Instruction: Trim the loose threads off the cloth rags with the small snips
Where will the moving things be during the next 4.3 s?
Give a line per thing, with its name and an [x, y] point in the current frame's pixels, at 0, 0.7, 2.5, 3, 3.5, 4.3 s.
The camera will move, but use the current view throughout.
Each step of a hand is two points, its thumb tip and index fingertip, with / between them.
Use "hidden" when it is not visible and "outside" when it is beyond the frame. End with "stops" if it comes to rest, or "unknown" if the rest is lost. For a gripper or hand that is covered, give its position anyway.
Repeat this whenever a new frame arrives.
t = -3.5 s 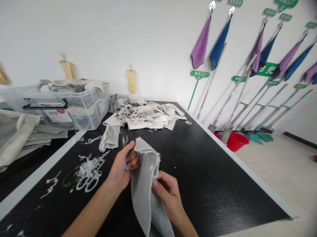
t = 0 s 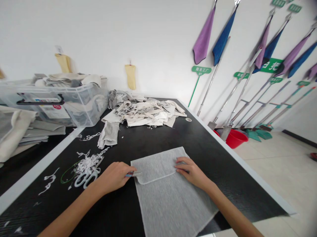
gray cloth rag: [168, 194] [173, 183] [169, 186] stops
small blue thread snips: [133, 174] [126, 147] [85, 146] hidden hidden outside
left hand: [130, 174]/[138, 173] [135, 149]/[135, 154] [87, 146]/[88, 145] unknown
right hand: [178, 171]/[175, 169] [169, 129]/[174, 134] [158, 155]/[155, 156] [193, 167]/[191, 166] [242, 213]/[243, 212] [222, 208]/[223, 208]

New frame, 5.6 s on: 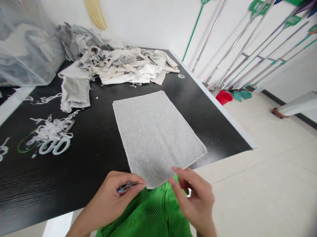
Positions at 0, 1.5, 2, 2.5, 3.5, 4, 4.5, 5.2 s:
gray cloth rag: [156, 136] [151, 134] [151, 135] [150, 134] [151, 133] [150, 133] [152, 137] [134, 141]
small blue thread snips: [128, 187] [135, 191] [141, 189] [141, 191] [142, 189] [141, 189] [102, 193] [28, 206]
left hand: [142, 184]/[145, 186] [138, 200]/[143, 175] [138, 195]/[146, 182] [136, 194]/[148, 184] [137, 194]/[149, 183] [136, 192]/[147, 182] [102, 197]/[109, 181] [32, 205]/[49, 182]
right hand: [174, 178]/[175, 167] [151, 186]/[148, 189] [155, 188]/[151, 190] [157, 190]/[155, 192] [157, 193]/[154, 190] [159, 189]/[155, 190] [161, 181]/[160, 185] [74, 122]/[68, 128]

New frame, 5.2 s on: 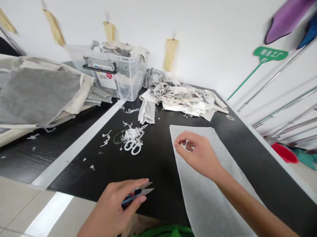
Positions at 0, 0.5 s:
small blue thread snips: [137, 194] [131, 190]
left hand: [140, 194]/[147, 181] [134, 193]/[139, 177]
right hand: [177, 145]/[175, 148] [139, 128]/[132, 132]

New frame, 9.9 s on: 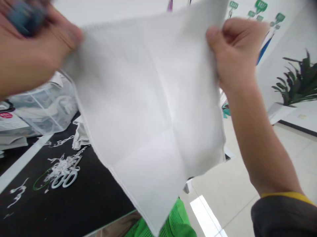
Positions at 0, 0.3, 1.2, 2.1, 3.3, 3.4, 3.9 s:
small blue thread snips: hidden [116, 111] hidden [112, 234] outside [120, 236] [120, 231]
white cloth rag: [154, 112] [156, 161] hidden [146, 162] [144, 161] stops
right hand: [206, 35]/[217, 52] [165, 104]/[165, 108] [169, 164]/[165, 160] [127, 223]/[129, 228] [130, 226]/[131, 232] stops

